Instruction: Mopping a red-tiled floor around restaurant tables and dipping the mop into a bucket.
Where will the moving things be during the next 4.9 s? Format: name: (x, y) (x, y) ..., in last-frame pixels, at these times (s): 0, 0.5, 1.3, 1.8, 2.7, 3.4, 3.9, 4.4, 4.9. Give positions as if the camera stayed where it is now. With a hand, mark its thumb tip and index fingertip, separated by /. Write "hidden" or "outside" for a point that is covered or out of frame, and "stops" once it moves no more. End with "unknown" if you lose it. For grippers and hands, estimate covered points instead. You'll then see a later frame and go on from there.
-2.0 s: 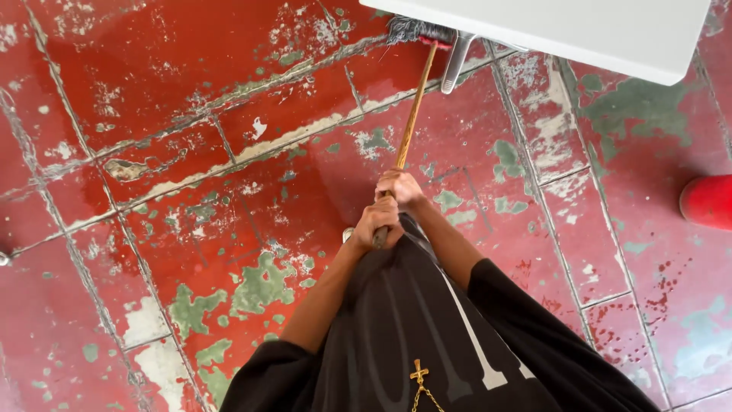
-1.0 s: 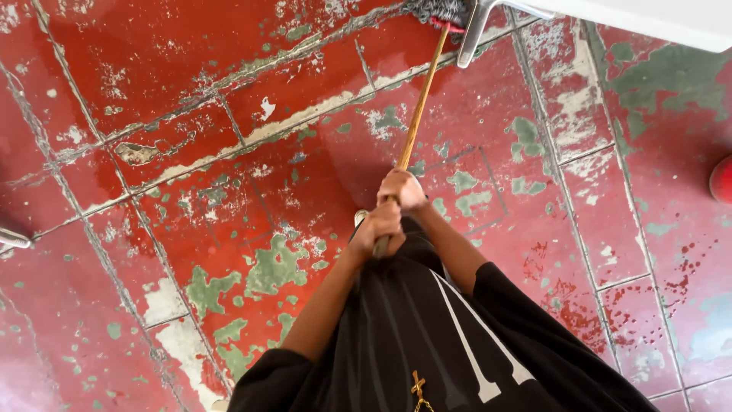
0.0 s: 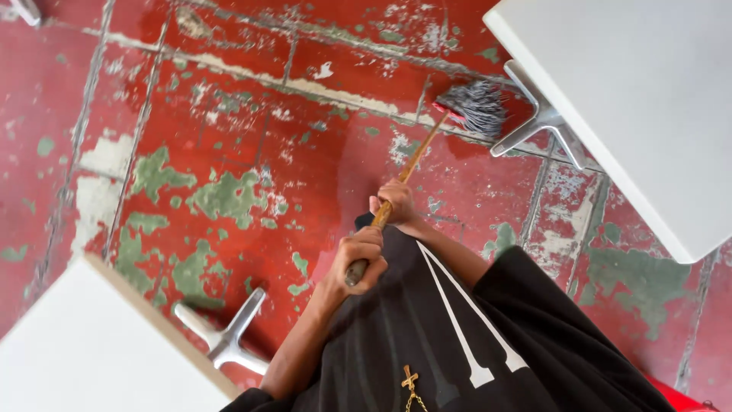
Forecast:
string mop with wooden handle: (419, 154) (355, 249) (531, 304) outside (620, 300) (559, 405) (577, 358) outside outside
left hand: (382, 262)/(367, 264) (400, 371)/(391, 383) outside outside outside outside outside outside outside
right hand: (370, 196)/(387, 203) (351, 299)/(362, 297) (510, 340)/(522, 345) outside (561, 316)/(567, 316) outside (536, 390)/(550, 396) outside outside

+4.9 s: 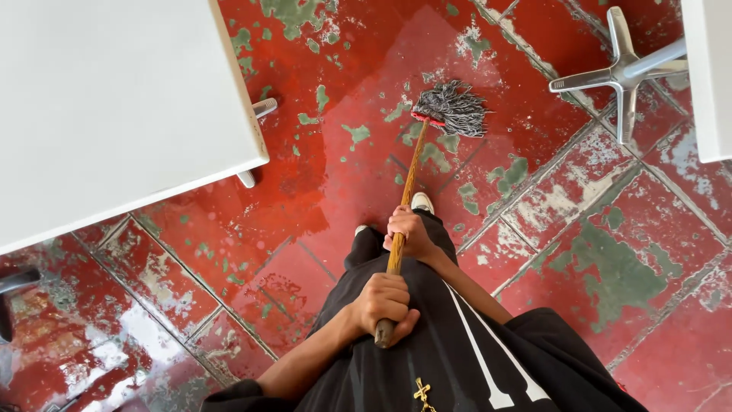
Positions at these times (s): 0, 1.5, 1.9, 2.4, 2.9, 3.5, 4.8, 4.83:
string mop with wooden handle: (412, 174) (429, 169) (416, 129) outside (412, 95) (358, 174) (422, 166) (427, 173)
left hand: (418, 313)/(389, 316) (451, 329)/(435, 328) (445, 278)/(425, 285) (459, 93)/(448, 96) (431, 222)/(418, 225) (387, 308)/(368, 311) (441, 301)/(440, 298) (439, 309)/(439, 308)
right hand: (387, 236)/(398, 235) (400, 277)/(424, 273) (395, 252)/(417, 248) (421, 91)/(434, 89) (392, 199)/(406, 196) (348, 271)/(369, 267) (404, 231)/(418, 224) (409, 235)/(421, 231)

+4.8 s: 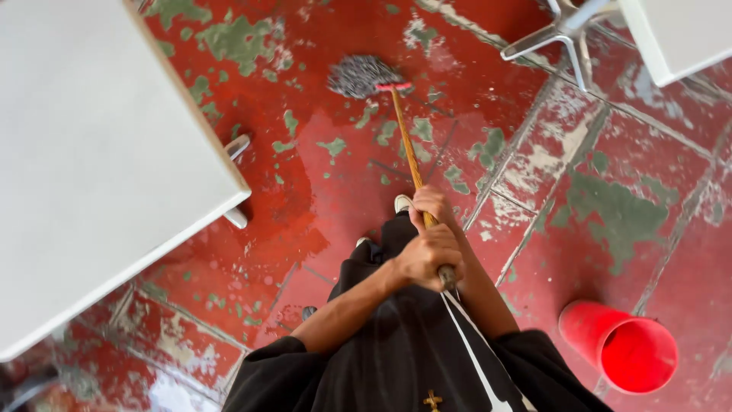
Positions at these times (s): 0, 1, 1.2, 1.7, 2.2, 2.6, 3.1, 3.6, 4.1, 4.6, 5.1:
string mop with wooden handle: (408, 147) (495, 96) (496, 84) (471, 80) (434, 161) (455, 141) (456, 154) (342, 286) (327, 353) (322, 272) (356, 341)
left hand: (456, 273)/(455, 271) (529, 246)/(508, 241) (522, 207)/(496, 209) (474, 204)/(466, 202) (437, 312)/(418, 308) (467, 280)/(445, 275) (491, 265)/(474, 268) (420, 401)/outside outside (425, 323)/(421, 328) outside
right hand: (408, 213)/(418, 204) (475, 166)/(487, 173) (466, 153)/(476, 160) (447, 156)/(457, 156) (401, 239)/(418, 248) (419, 215)/(437, 224) (434, 203)/(453, 210) (358, 339)/(379, 337) outside/(385, 411) (368, 302)/(375, 298) (393, 382)/(404, 378)

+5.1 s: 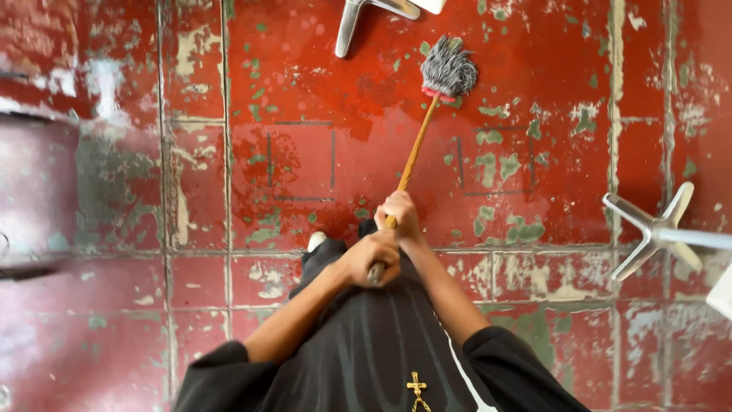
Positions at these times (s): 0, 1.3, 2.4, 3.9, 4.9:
string mop with wooden handle: (415, 151) (438, 140) (403, 218) (389, 236) (380, 261)
left hand: (393, 270)/(381, 268) (395, 241)/(385, 238) (319, 318)/(308, 311) (261, 328)/(253, 314) (240, 324)/(235, 305)
right hand: (379, 214)/(390, 219) (386, 194)/(397, 199) (339, 254)/(346, 265) (310, 262)/(311, 278) (307, 257)/(306, 271)

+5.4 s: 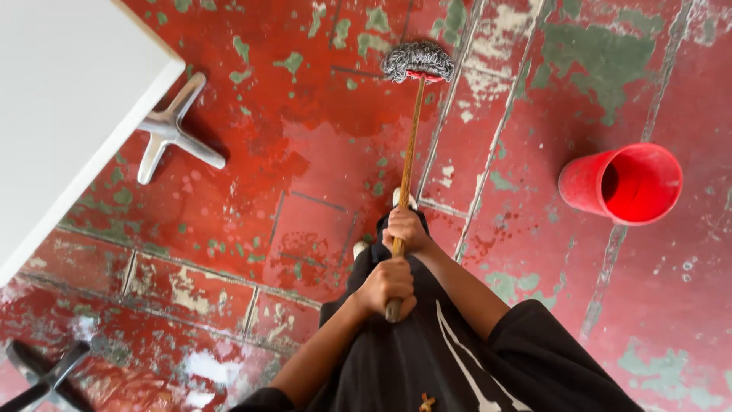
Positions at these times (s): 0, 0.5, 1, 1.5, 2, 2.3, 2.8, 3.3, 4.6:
string mop with wooden handle: (412, 147) (432, 46) (402, 160) (428, 110) outside (456, 31) (384, 206) (399, 323) (553, 411)
left hand: (412, 296)/(394, 298) (441, 158)/(432, 158) (369, 325)/(350, 319) (384, 259)/(367, 253) (486, 99)/(476, 96) (485, 154)/(474, 155) (477, 317)/(465, 328) (528, 407)/outside outside
right hand: (385, 230)/(399, 235) (416, 128)/(421, 127) (357, 241)/(369, 253) (376, 194)/(387, 205) (456, 62)/(463, 65) (440, 100)/(449, 98) (400, 250)/(410, 240) (462, 379)/(467, 363) outside

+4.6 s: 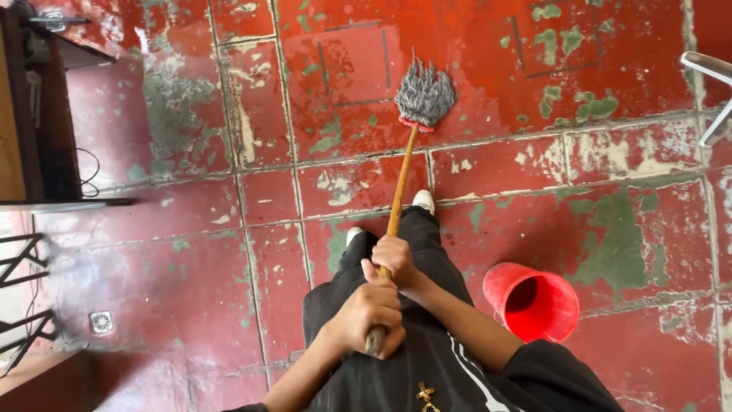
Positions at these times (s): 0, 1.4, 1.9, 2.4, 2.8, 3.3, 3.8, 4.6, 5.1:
string mop with wooden handle: (403, 177) (364, 213) (300, 257) (446, 224) (533, 206) (401, 254) (303, 291) (509, 180) (448, 222)
left hand: (397, 327)/(378, 324) (355, 345)/(339, 347) (305, 388)/(285, 395) (469, 360)/(451, 351) (533, 318)/(524, 309) (395, 394)/(378, 394) outside (536, 295)/(532, 288) (450, 334)/(437, 337)
right hand: (364, 257)/(383, 263) (339, 255)/(356, 261) (294, 293)/(312, 294) (431, 253)/(442, 262) (508, 228)/(517, 235) (380, 279)/(391, 290) (305, 322)/(320, 325) (500, 215)/(510, 216) (422, 247)/(434, 254)

